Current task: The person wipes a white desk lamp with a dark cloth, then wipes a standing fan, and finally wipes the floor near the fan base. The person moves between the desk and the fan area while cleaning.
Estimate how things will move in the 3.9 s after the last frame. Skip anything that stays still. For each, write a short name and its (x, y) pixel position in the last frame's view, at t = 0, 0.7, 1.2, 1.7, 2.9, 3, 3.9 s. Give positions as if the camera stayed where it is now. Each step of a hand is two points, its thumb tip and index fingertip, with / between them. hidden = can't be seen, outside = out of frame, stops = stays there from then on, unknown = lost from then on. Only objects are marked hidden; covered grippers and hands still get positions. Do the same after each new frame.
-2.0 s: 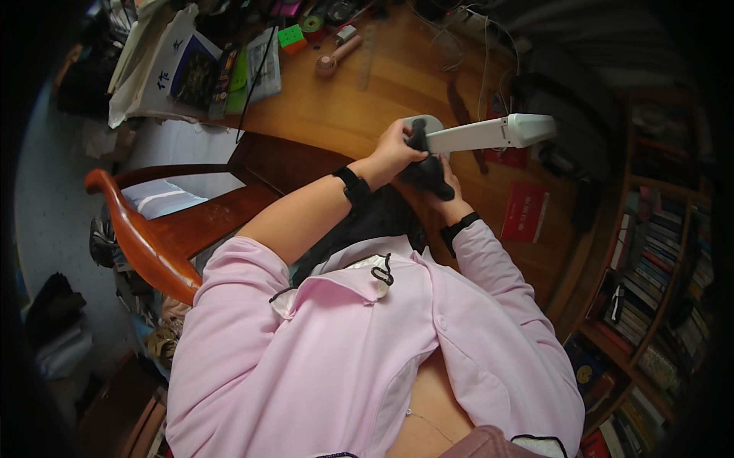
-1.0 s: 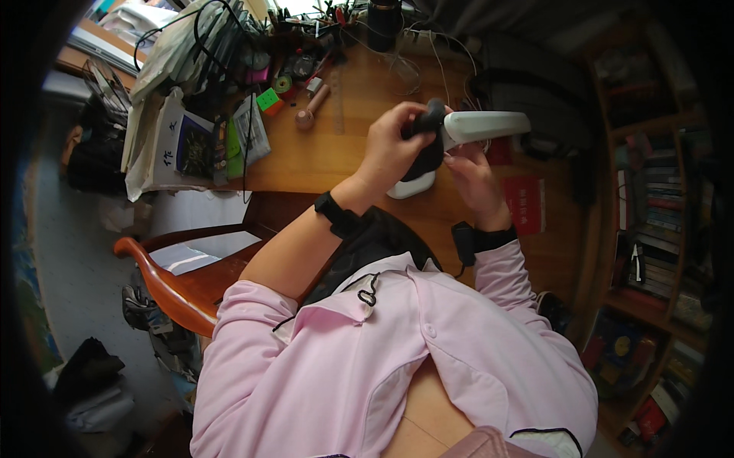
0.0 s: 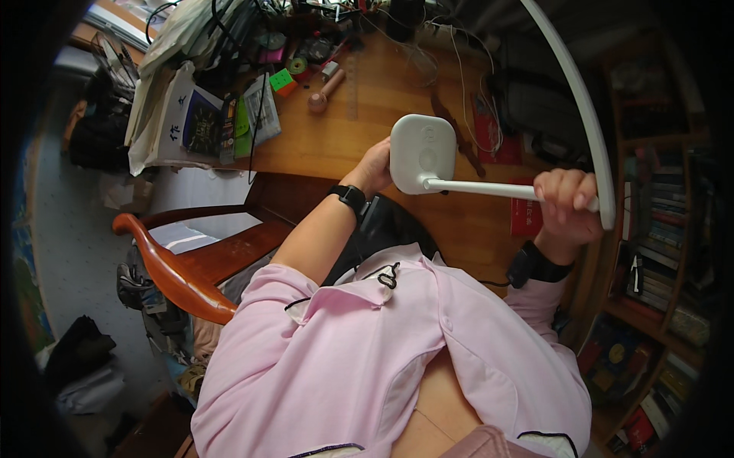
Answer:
white desk lamp: (505, 190) (466, 150) (459, 123) (474, 131) (482, 118) stops
dark gray and purple cloth: (386, 138) (348, 120) (363, 122) (386, 105) (402, 71) (413, 72) (386, 81)
left hand: (409, 138)/(414, 135) (329, 105)/(332, 101) (347, 107)/(347, 105) (397, 121)/(402, 100) (407, 86)/(416, 72) (418, 92)/(428, 77) (385, 104)/(401, 88)
right hand: (595, 207)/(579, 207) (480, 140)/(474, 120) (472, 113)/(480, 85) (493, 121)/(496, 98) (496, 107)/(499, 91) (495, 108)/(497, 93) (493, 113)/(490, 100)

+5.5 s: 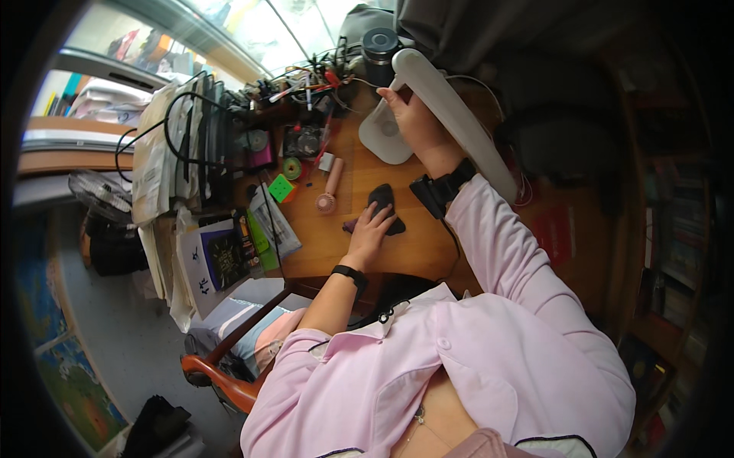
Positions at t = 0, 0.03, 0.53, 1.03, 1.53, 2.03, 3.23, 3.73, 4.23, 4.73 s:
white desk lamp: (407, 86) (404, 85) (412, 109) stops
dark gray and purple cloth: (382, 208) (383, 208) (405, 187) (418, 218) (454, 173) (458, 202) (456, 226) (490, 254) (520, 255) (513, 230)
dark blue thermos bottle: (381, 55) (381, 55) (381, 55) (381, 55) (381, 55) (381, 55) (310, 157) (429, 255) (468, 295) (468, 310)
left hand: (380, 232)/(396, 215) (380, 232)/(396, 214) (407, 206)/(419, 190) (412, 240)/(429, 227) (462, 196)/(471, 179) (384, 81)/(339, 48) (291, 144)/(254, 115) (442, 261)/(425, 233) (475, 305)/(475, 277) (477, 331)/(453, 267)
right hand: (382, 95)/(397, 94) (379, 94)/(394, 91) (415, 161)/(430, 130) (497, 210)/(504, 192) (478, 225)/(496, 195) (457, 218)/(470, 197) (451, 239)/(456, 218) (482, 287)/(496, 234) (524, 275)/(522, 234) (505, 254)/(497, 218)

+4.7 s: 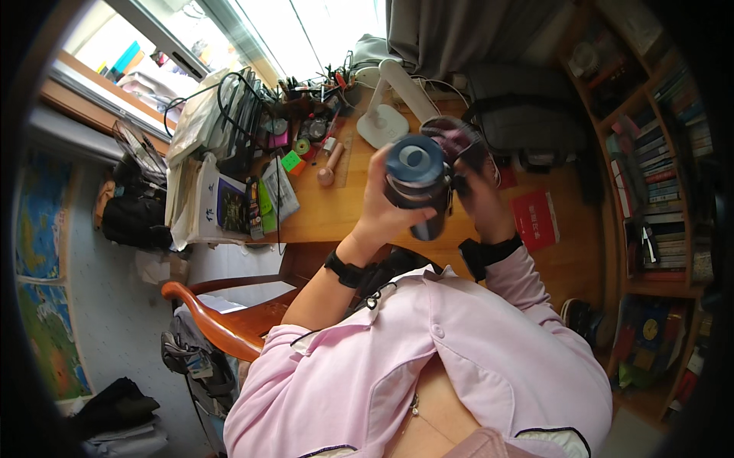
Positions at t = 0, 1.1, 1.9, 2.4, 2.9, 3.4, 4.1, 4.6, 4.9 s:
dark gray and purple cloth: (459, 145) hidden (445, 196) (450, 210) (422, 192) (464, 232) (436, 239) (434, 227) (434, 224)
dark blue thermos bottle: (419, 181) (384, 160) (341, 44) (382, 66) (373, 70) stops
left hand: (432, 210)/(403, 146) (390, 184)/(367, 134) (359, 54)/(321, 40) (393, 79)/(372, 53) (378, 69)/(355, 41) (329, 95)/(305, 79) (192, 215)/(158, 192) (179, 347)/(180, 331) (187, 374)/(181, 360)
right hand: (454, 160)/(447, 142) (418, 161)/(401, 163) (443, 195)/(442, 192) (452, 196)/(452, 192) (436, 212)/(425, 194) (476, 246)/(464, 237) (448, 254)/(434, 240) (447, 242)/(432, 228) (445, 241)/(432, 225)

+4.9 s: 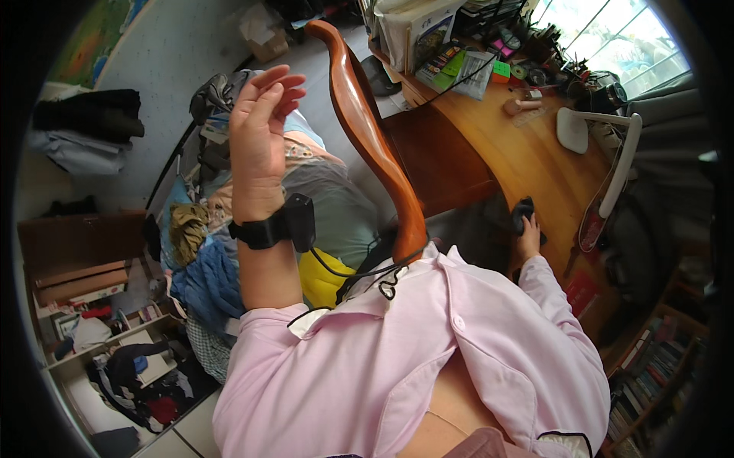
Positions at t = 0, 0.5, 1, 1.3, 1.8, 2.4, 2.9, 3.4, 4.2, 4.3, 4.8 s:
dark gray and purple cloth: (524, 218) (521, 211) (507, 202) (528, 212) (557, 243) (522, 227) (482, 192) (327, 12) outside outside outside
left hand: (277, 86)/(285, 70) (282, 206)/(289, 187) (393, 217)/(395, 189) (320, 180)/(321, 162) (322, 67)/(320, 49) (335, 30)/(343, 34) (313, 19)/(320, 17) outside outside outside outside
right hand: (518, 236)/(523, 216) (516, 225)/(518, 209) (505, 212)/(505, 199) (532, 218)/(528, 203) (575, 260)/(570, 239) (526, 250)/(540, 221) (477, 200)/(488, 181) (320, 21)/(335, 7) outside outside outside

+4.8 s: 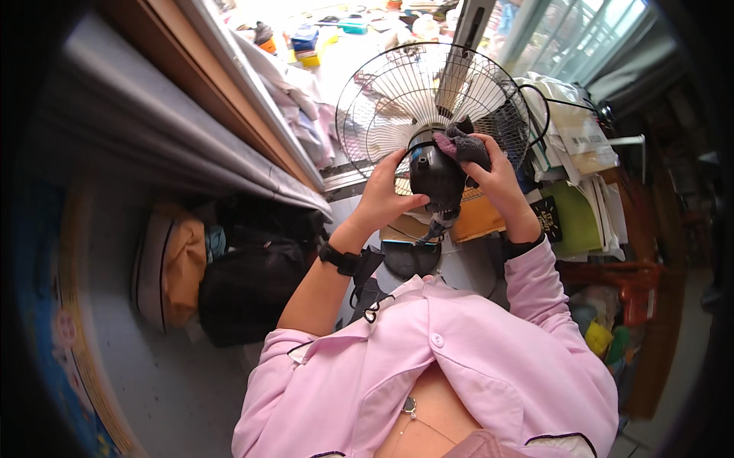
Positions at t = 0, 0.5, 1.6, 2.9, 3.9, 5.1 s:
dark gray and purple cloth: (462, 145) (440, 152) (471, 153) (471, 209) (381, 151) (340, 83)
left hand: (423, 197)/(402, 148) (445, 208)/(424, 153) (430, 204)/(415, 153) (428, 195)/(413, 149) (383, 162)/(381, 139) (361, 93)/(348, 85)
right hand: (463, 164)/(467, 140) (434, 162)/(435, 138) (467, 166)/(477, 147) (467, 215)/(479, 203) (424, 184)/(423, 155) (458, 166)/(455, 147)

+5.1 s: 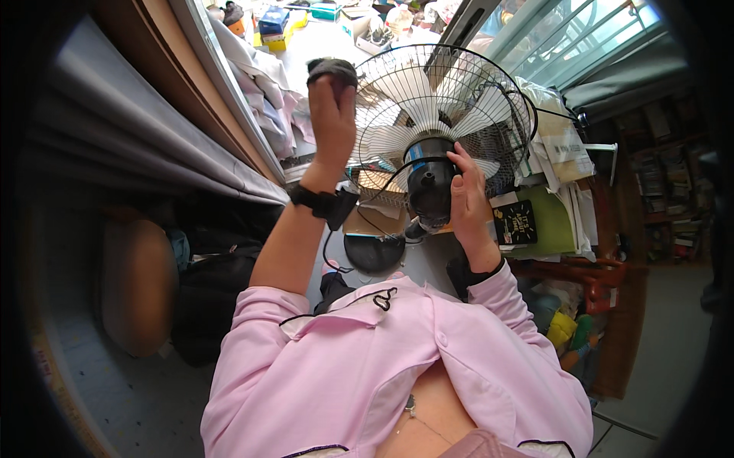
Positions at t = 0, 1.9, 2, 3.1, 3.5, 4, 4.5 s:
dark gray and purple cloth: (331, 74) (348, 220) (345, 224) (428, 249) (516, 151) (470, 199) (447, 210)
left hand: (355, 88)/(340, 77) (346, 224)/(344, 216) (344, 220)/(342, 212) (415, 228)/(424, 232) (445, 209)/(451, 173) (430, 215)/(455, 174) (430, 209)/(459, 171)
right hand: (457, 177)/(451, 155) (446, 171)/(444, 147) (447, 174)/(444, 147) (429, 259)/(430, 231) (514, 162)/(529, 145) (478, 200)/(483, 188) (441, 213)/(438, 209)

